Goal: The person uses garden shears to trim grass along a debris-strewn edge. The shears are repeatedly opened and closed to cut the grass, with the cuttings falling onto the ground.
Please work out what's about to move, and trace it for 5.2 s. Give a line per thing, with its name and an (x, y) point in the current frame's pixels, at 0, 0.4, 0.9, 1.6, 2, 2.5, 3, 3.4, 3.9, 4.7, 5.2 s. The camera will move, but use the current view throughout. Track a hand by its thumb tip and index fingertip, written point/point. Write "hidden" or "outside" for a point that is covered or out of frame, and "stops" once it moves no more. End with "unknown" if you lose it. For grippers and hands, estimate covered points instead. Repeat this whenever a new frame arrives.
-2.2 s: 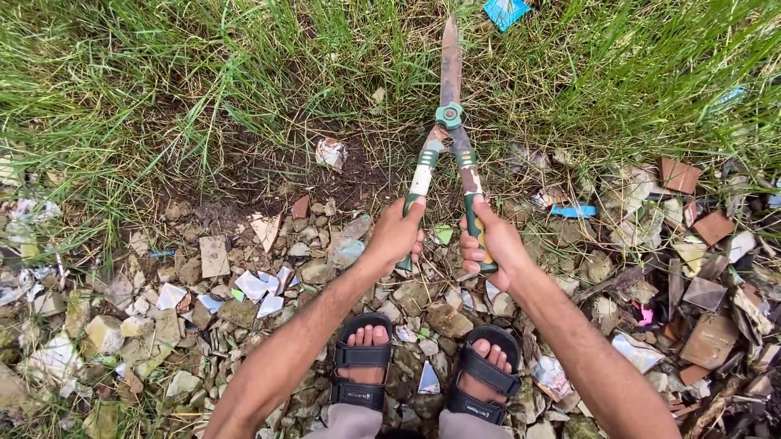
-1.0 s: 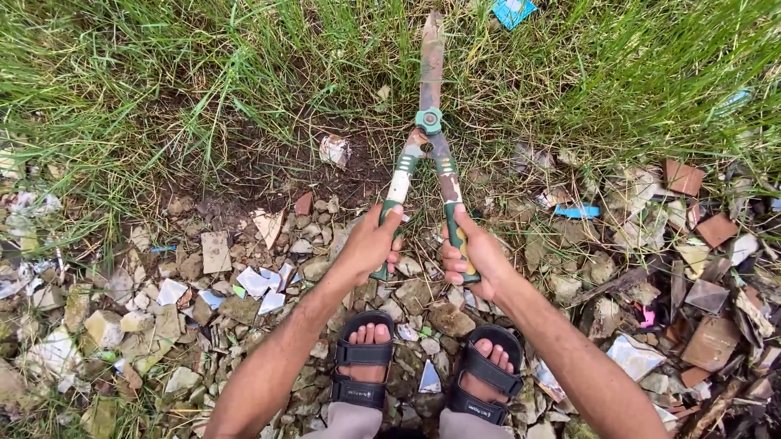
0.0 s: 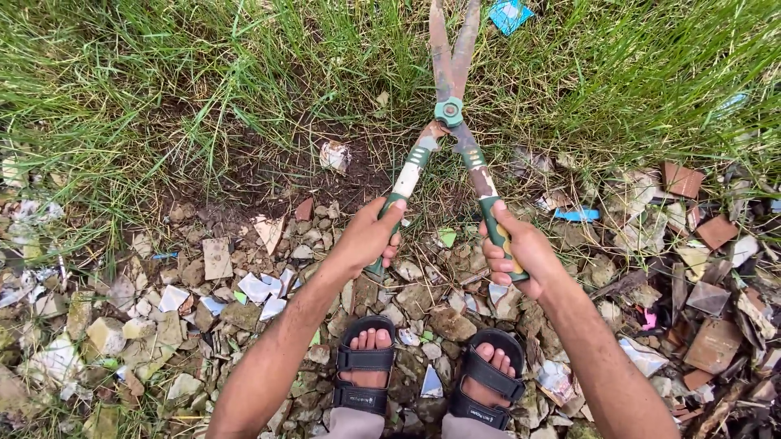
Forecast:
green-handled garden shears: (449, 113) (486, 87) (486, 74) (487, 49) (479, 53) (474, 85) (466, 88) (473, 103) (462, 101) (458, 142) (454, 172)
left hand: (396, 203)/(401, 218) (422, 167)/(424, 186) (438, 165)/(442, 179) (435, 129)/(439, 146) (426, 139)/(427, 156) (416, 163)/(419, 175) (415, 170)/(419, 184) (412, 176)/(414, 191) (425, 187)/(432, 200) (398, 226)/(403, 235) (394, 254)/(398, 258)
right hand: (501, 201)/(484, 231) (537, 176)/(514, 204) (515, 172)/(491, 197) (525, 133)/(501, 159) (516, 144)/(492, 175) (525, 163)/(503, 194) (507, 170)/(487, 200) (527, 179)/(503, 211) (492, 182)/(472, 211) (512, 227)/(487, 257) (511, 255)/(485, 280)

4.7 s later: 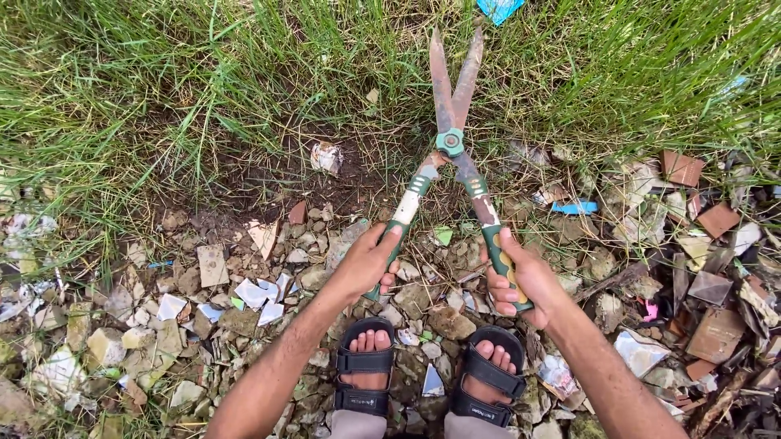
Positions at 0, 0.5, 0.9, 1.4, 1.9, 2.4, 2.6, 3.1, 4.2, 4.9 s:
green-handled garden shears: (450, 143) (447, 173) (447, 179) (438, 199) (443, 221) (460, 176) (455, 150) (448, 129) (444, 155) (442, 164)
left hand: (393, 231)/(398, 238) (390, 258)/(394, 262) (397, 277)/(400, 278) (379, 293)/(384, 292) (370, 298)/(380, 299) (397, 257)/(401, 266) (398, 229)/(402, 237) (417, 217)/(422, 224) (407, 240)/(412, 245) (399, 244)/(402, 249)
right hand: (509, 228)/(484, 259) (508, 256)/(482, 282) (499, 281)/(493, 276) (477, 293)/(477, 300) (479, 306)/(475, 324) (502, 251)/(494, 274) (499, 217)/(493, 245) (469, 202)/(458, 226) (478, 222)/(465, 248) (481, 228)/(471, 254)

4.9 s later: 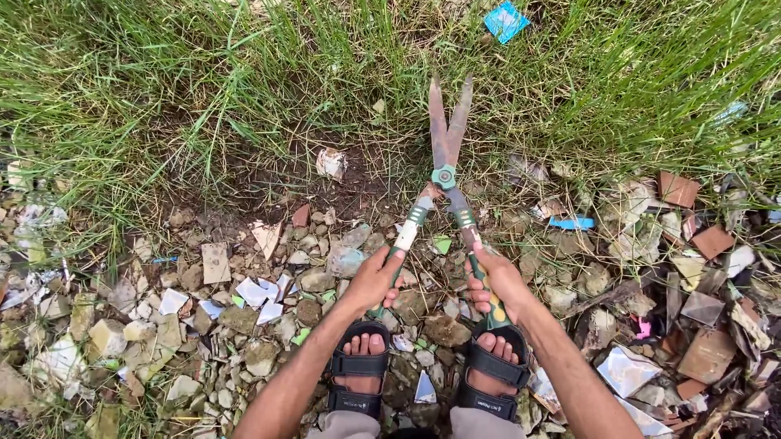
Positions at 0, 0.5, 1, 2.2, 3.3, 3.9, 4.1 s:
green-handled garden shears: (444, 178) (466, 165) (455, 174) (445, 170) (437, 170) (440, 169) (441, 176)
left hand: (398, 254)/(401, 259) (418, 236)/(420, 244) (399, 245)/(396, 246) (390, 243)/(387, 239) (410, 250)/(413, 260) (413, 248)/(416, 255) (406, 256)/(409, 269)
right hand: (480, 242)/(469, 267) (496, 231)/(482, 254) (496, 239)/(485, 266) (486, 230)/(475, 257) (461, 234)/(448, 259) (462, 235)/(449, 256) (471, 243)/(459, 267)

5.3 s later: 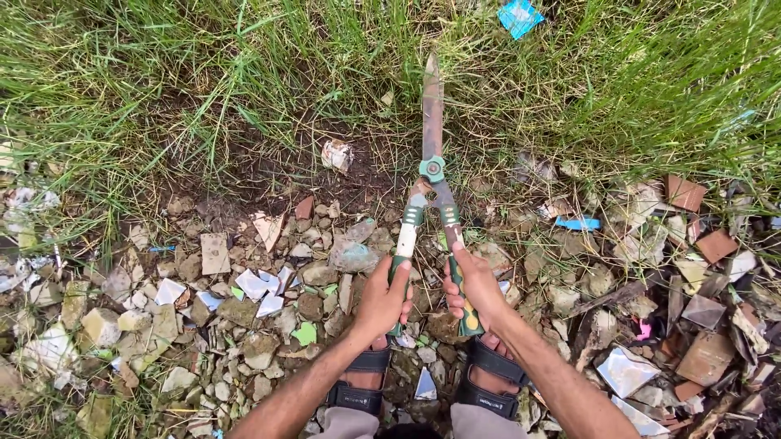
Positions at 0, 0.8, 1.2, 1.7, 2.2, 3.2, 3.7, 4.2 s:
green-handled garden shears: (432, 169) (292, 168) (387, 153) (461, 187) (521, 177) (433, 216) (422, 169) (417, 177)
left hand: (405, 264)/(411, 276) (307, 284)/(317, 282) (368, 265)/(379, 276) (425, 279)/(428, 286) (463, 279)/(462, 291) (380, 293)/(382, 305) (387, 243)/(386, 248) (391, 251)/(396, 265)
right hand: (458, 242)/(447, 270) (346, 248)/(352, 273) (422, 237)/(415, 268) (481, 263)/(469, 291) (527, 270)/(506, 295) (478, 284)/(481, 307) (452, 230)/(451, 252) (437, 245)/(439, 263)

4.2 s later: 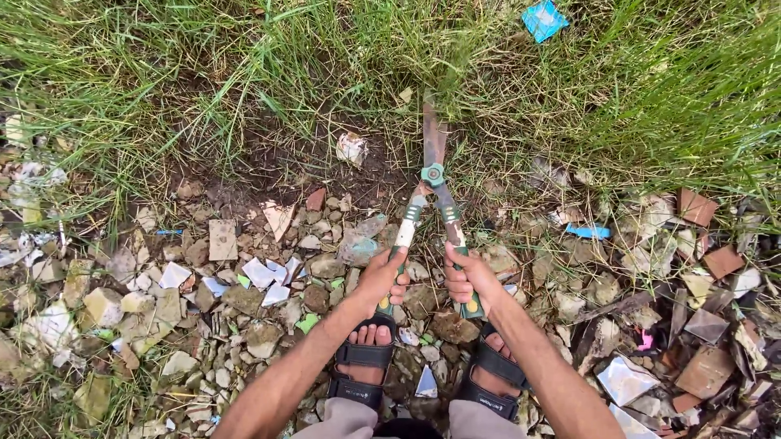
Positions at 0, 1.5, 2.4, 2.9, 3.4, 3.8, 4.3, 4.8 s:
green-handled garden shears: (433, 176) (439, 170) (438, 203) (438, 162) (432, 162) (434, 174) (432, 173) (432, 161)
left hand: (403, 248)/(407, 262) (414, 245)/(418, 261) (394, 292)/(394, 284) (394, 237)/(391, 251) (400, 239)/(404, 252) (377, 242)/(379, 250) (380, 246)/(383, 251) (405, 238)/(410, 249)
right hand: (449, 244)/(449, 263) (446, 245)/(450, 257) (460, 300)/(467, 319) (461, 235)/(461, 255) (434, 238)/(436, 259) (466, 245)/(471, 266) (461, 250)/(464, 269) (437, 240)/(441, 256)

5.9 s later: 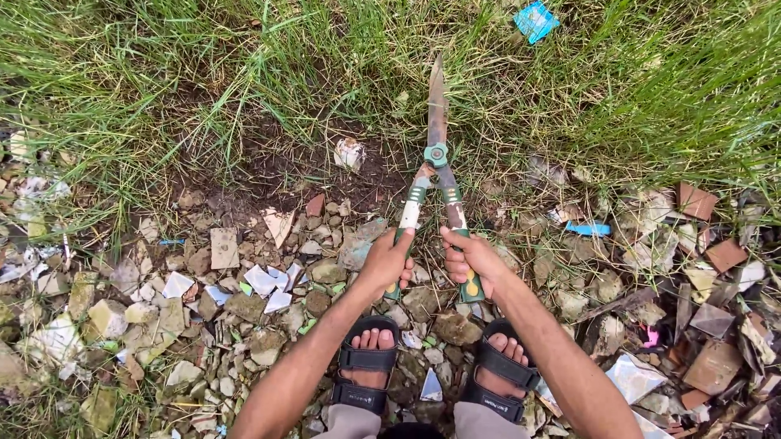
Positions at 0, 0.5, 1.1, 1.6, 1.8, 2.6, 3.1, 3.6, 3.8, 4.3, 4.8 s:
green-handled garden shears: (436, 155) (438, 184) (436, 188) (432, 187) (431, 190) (436, 188) (445, 187) (440, 169) (441, 172) (431, 151) (429, 143)
left hand: (408, 229)/(413, 242) (389, 256)/(391, 264) (378, 253)/(380, 262) (404, 262)/(407, 272) (401, 266)/(407, 274) (406, 264)/(413, 277) (382, 258)/(385, 271) (405, 247)/(413, 261) (382, 248)/(382, 255) (399, 232)/(405, 243) (399, 223)/(406, 233)
right hand: (442, 229)/(446, 244) (468, 257)/(469, 271) (474, 258)/(481, 271) (437, 265)/(440, 277) (442, 265)/(443, 277) (438, 266)/(440, 279) (475, 268)/(479, 281) (447, 251)/(447, 264) (478, 253)/(477, 267) (438, 231)/(440, 247) (442, 221)/(441, 237)

